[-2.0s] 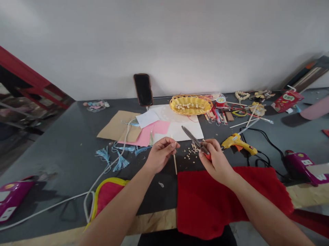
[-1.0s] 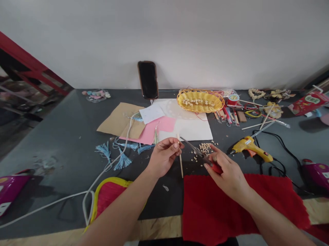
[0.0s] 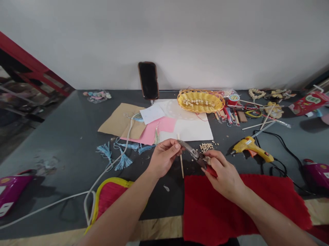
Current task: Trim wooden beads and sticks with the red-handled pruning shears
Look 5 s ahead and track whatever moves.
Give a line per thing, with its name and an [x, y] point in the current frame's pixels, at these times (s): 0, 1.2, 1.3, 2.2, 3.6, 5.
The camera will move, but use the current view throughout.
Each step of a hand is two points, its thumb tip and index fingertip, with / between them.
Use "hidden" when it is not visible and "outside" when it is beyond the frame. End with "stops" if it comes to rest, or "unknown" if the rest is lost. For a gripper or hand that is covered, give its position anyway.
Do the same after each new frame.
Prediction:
right hand: [207, 168]/[206, 168] [209, 168]/[205, 168] [209, 168]/[205, 168] [213, 169]/[207, 169] [214, 164]/[206, 161] [213, 164]/[205, 162]

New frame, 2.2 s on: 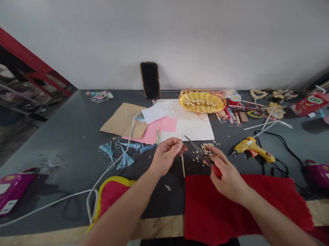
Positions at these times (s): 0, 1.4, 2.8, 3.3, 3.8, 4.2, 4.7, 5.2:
right hand: [214, 169]/[209, 169] [215, 164]/[207, 161] [214, 164]/[206, 162] [215, 165]/[206, 162] [214, 166]/[205, 163] [213, 168]/[204, 151] [215, 167]/[203, 153] [214, 167]/[202, 149]

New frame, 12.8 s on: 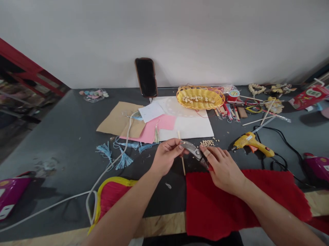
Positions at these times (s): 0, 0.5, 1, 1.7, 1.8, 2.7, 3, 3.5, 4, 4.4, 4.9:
right hand: [212, 166]/[200, 146] [212, 164]/[206, 161] [212, 164]/[205, 162] [213, 165]/[206, 165] [213, 165]/[204, 160] [213, 164]/[202, 148] [213, 165]/[201, 146] [212, 165]/[200, 147] [213, 166]/[201, 149] [214, 167]/[201, 153] [213, 166]/[201, 147]

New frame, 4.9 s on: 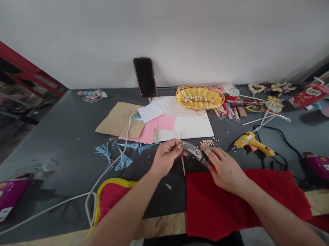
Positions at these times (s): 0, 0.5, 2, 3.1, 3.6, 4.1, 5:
right hand: [213, 166]/[201, 147] [213, 169]/[200, 152] [211, 167]/[200, 149] [211, 169]/[199, 149] [211, 169]/[199, 150] [211, 166]/[200, 147] [211, 164]/[206, 162]

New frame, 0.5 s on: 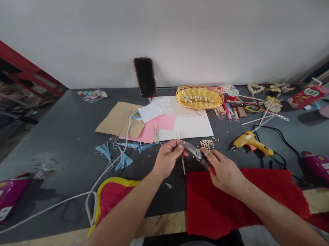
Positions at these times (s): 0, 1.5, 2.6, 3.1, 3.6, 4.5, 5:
right hand: [212, 168]/[199, 151] [211, 166]/[200, 148] [210, 168]/[199, 149] [211, 168]/[199, 149] [210, 166]/[200, 146] [211, 163]/[205, 161] [210, 163]/[203, 160]

